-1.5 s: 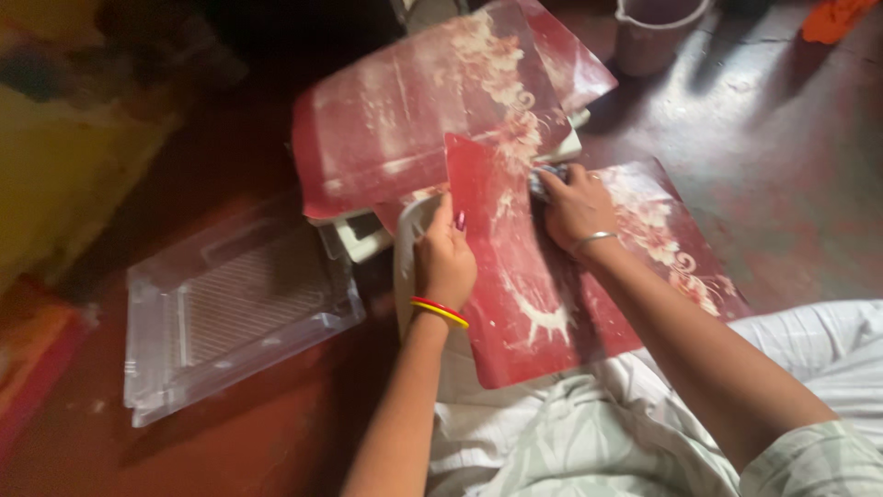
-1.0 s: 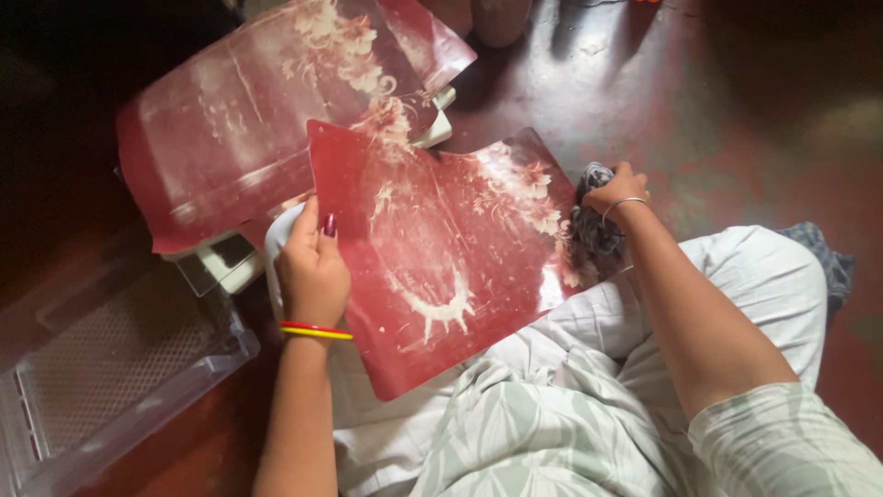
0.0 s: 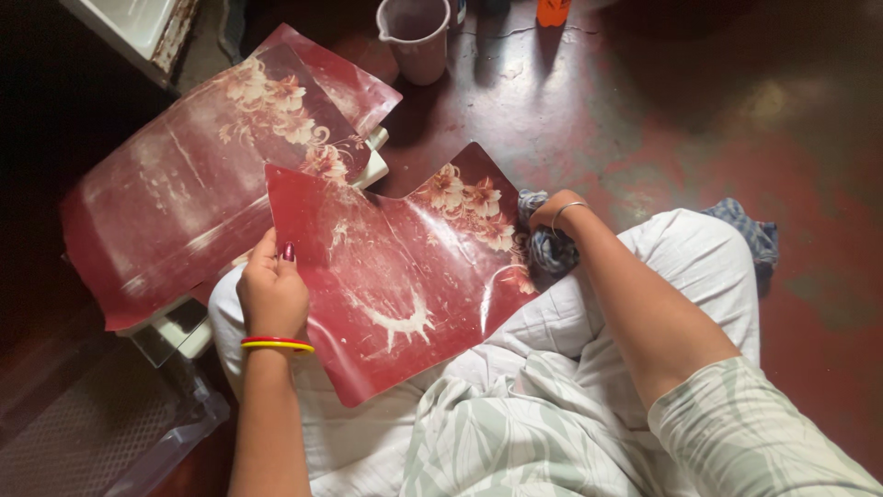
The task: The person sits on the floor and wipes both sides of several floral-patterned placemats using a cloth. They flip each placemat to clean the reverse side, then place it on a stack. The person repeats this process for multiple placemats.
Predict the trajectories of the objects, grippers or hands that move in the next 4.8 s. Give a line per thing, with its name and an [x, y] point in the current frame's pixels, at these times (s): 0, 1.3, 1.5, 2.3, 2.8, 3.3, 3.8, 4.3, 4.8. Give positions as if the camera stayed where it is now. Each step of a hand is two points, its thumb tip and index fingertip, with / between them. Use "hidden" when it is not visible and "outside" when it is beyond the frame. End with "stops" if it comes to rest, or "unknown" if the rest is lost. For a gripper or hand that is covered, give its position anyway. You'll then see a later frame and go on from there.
red floral placemat with white back: [393, 269] [504, 210] [497, 200] [499, 192] [502, 202] [487, 197] [486, 166] [484, 168] [502, 174]
blue checkered cloth: [545, 237] [473, 171] [477, 164] [562, 108] [537, 196] [633, 145] [513, 212] [650, 151] [504, 155]
left hand: [286, 255]/[285, 224] [482, 228]/[464, 194] [491, 243]/[460, 190] [502, 244]/[462, 182] [502, 247]/[462, 185] [505, 242]/[463, 177] [484, 251]/[467, 184] [496, 262]/[469, 185] [514, 245]/[490, 193]
right hand: [532, 227]/[550, 220] [473, 181]/[467, 147] [477, 183]/[462, 156] [567, 118]/[558, 95] [523, 227]/[513, 183] [613, 172]/[630, 124] [508, 236]/[487, 204] [625, 185]/[646, 136] [512, 185]/[483, 158]

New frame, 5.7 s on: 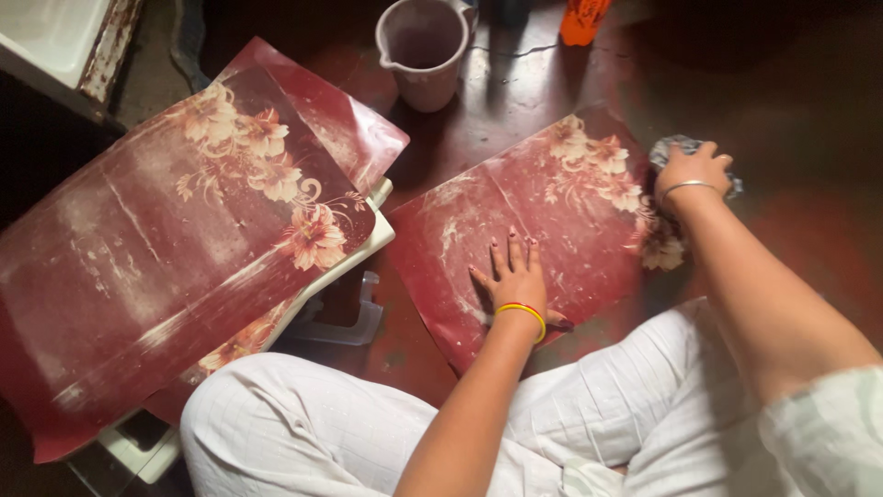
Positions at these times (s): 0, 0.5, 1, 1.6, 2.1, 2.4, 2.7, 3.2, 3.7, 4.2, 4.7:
red floral placemat with white back: [538, 235] [572, 230] [572, 230] [574, 212] [576, 217] [562, 221] [551, 227] [570, 226] [567, 221] [570, 225] [571, 217]
blue checkered cloth: [687, 159] [608, 209] [555, 234] [514, 214] [427, 228] [492, 270] [515, 303] [468, 301] [483, 262] [478, 264] [505, 198]
left hand: [569, 331]/[529, 240] [546, 250]/[523, 199] [551, 213]/[530, 188] [556, 221]/[552, 189] [444, 224]/[441, 198] [517, 270]/[518, 251] [537, 300]/[542, 271] [494, 294]/[493, 265] [501, 247]/[501, 224] [496, 261]/[506, 236] [530, 192]/[535, 169]
right hand: [658, 192]/[670, 145] [602, 218]/[633, 174] [609, 225]/[614, 174] [578, 278]/[590, 196] [575, 275]/[591, 195] [580, 272]/[592, 199] [580, 273]/[593, 196] [583, 275]/[598, 194] [577, 275]/[593, 196] [580, 274]/[597, 197] [574, 273]/[590, 194]

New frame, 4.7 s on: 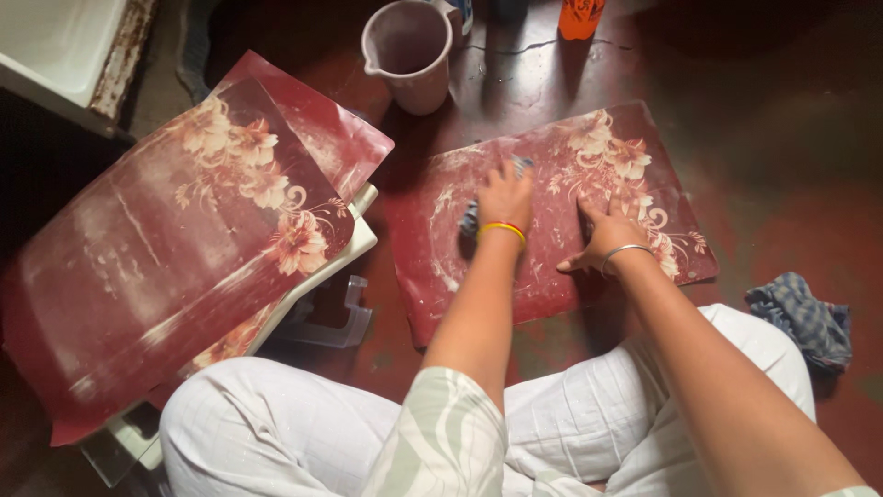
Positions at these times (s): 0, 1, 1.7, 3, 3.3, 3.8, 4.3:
red floral placemat with white back: [549, 218] [553, 214] [547, 209] [591, 223] [588, 223] [591, 97] [638, 68]
blue checkered cloth: [491, 197] [461, 322] [431, 334] [420, 365] stops
left hand: [520, 191]/[525, 167] [490, 315]/[490, 291] [461, 324]/[453, 306] [474, 275]/[460, 276] [466, 271]/[440, 261] [453, 238]/[443, 225] [366, 168]/[363, 156]
right hand: [562, 274]/[582, 192] [573, 260]/[598, 183] [566, 263]/[594, 190] [560, 338]/[577, 255] [567, 312]/[569, 259] [670, 123]/[663, 97] [755, 127]/[725, 113]

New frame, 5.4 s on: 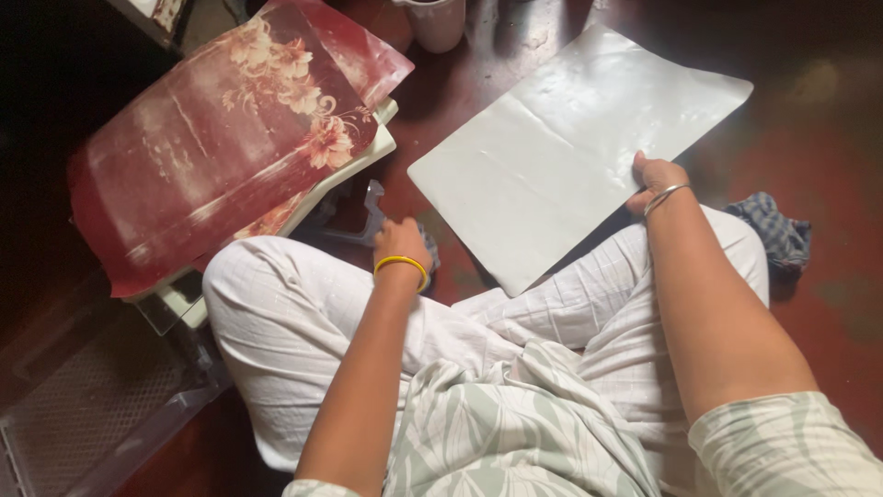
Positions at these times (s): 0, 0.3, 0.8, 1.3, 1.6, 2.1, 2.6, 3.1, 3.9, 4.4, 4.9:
red floral placemat with white back: [573, 149] [563, 136] [565, 145] [560, 156] [547, 170] [527, 175] [513, 168] [531, 168] [523, 175] [530, 178] [537, 151]
blue checkered cloth: [418, 253] [525, 211] [424, 188] [544, 183] [455, 126] [513, 120] [630, 133] [570, 74] [614, 155] [454, 116] [523, 178]
left hand: [421, 248]/[409, 227] [506, 232]/[537, 193] [431, 200]/[436, 186] [538, 201]/[557, 184] [463, 135]/[475, 114] [515, 134]/[529, 119] [603, 149]/[636, 137] [561, 89]/[580, 78] [602, 176]/[626, 168] [454, 139]/[476, 108] [518, 202]/[534, 182]
right hand: [638, 153]/[637, 175] [611, 168]/[618, 172] [608, 188]/[614, 199] [603, 201]/[608, 205] [600, 200]/[605, 203] [580, 204]/[587, 209] [602, 191]/[606, 190] [588, 195]/[609, 192] [602, 192]/[608, 192] [602, 195]/[609, 198] [610, 185]/[615, 188]

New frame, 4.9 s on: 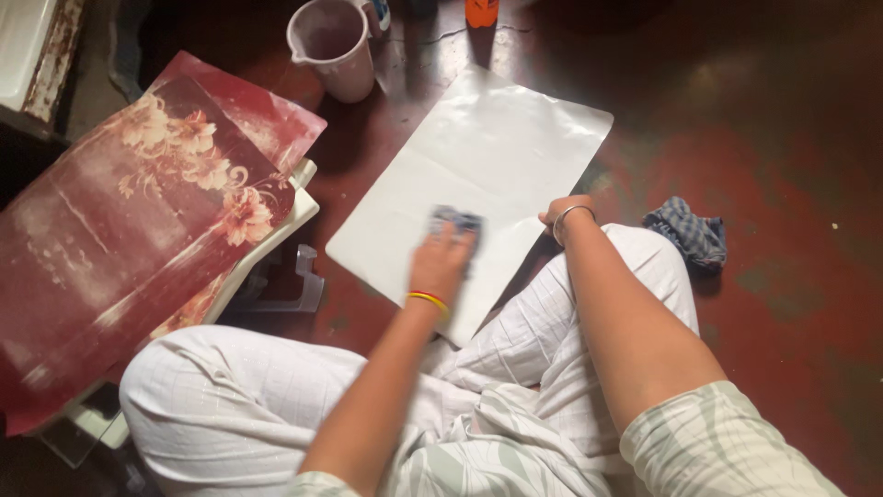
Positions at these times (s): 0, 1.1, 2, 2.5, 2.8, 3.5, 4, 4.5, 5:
red floral placemat with white back: [469, 193] [503, 187] [481, 190] [505, 188] [521, 176] [353, 206] [163, 317] [71, 384] [17, 389]
blue checkered cloth: [455, 231] [367, 237] [403, 172] [340, 240] [334, 306] stops
red floral placemat with faded streaks: [124, 246] [124, 246] [124, 246] [124, 246] [124, 246] [124, 246] [124, 246] [124, 246] [198, 221]
left hand: [455, 253]/[467, 232] [386, 240]/[383, 232] [409, 187]/[416, 163] [353, 250]/[349, 228] [381, 283]/[361, 223] [208, 276]/[230, 241] outside [254, 304]/[206, 231] [171, 299]/[131, 265]
right hand: [544, 215]/[550, 217] [563, 208]/[568, 216] [550, 206]/[558, 210] [581, 187]/[589, 189] [598, 164]/[604, 162] [451, 164]/[461, 147] [260, 307]/[264, 303] [261, 324]/[263, 311] [275, 238]/[296, 225]

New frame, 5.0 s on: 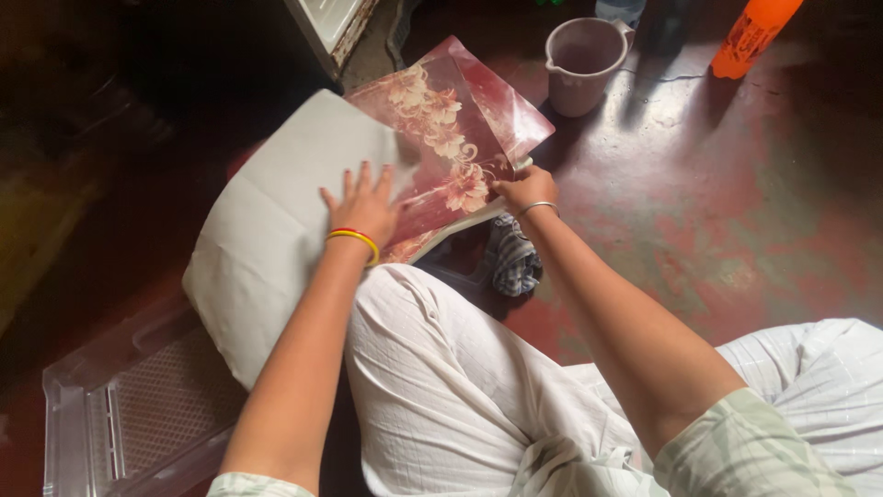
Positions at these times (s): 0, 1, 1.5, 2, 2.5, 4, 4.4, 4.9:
red floral placemat with white back: [283, 228] [396, 209] [393, 191] [352, 191] [277, 298] [305, 243] stops
blue checkered cloth: [513, 258] [513, 258] [513, 258] [513, 258] [525, 247] [620, 238] [637, 221] [806, 192]
red floral placemat with faded streaks: [421, 152] [626, 181] [650, 202] [688, 215] [688, 215] [693, 174] [701, 179] [708, 183]
left hand: [405, 205]/[386, 165] [562, 240]/[544, 178] [498, 212]/[502, 171] [460, 206]/[450, 174] [392, 221]/[364, 201] [580, 251]/[561, 196] [594, 277]/[575, 194] [601, 279]/[581, 191]
right hand: [495, 187]/[512, 183] [775, 236]/[780, 227] [804, 249]/[810, 237] [705, 241]/[704, 223] [537, 285]/[526, 251] [597, 239]/[596, 206] [644, 208]/[650, 195] [764, 184]/[790, 160]

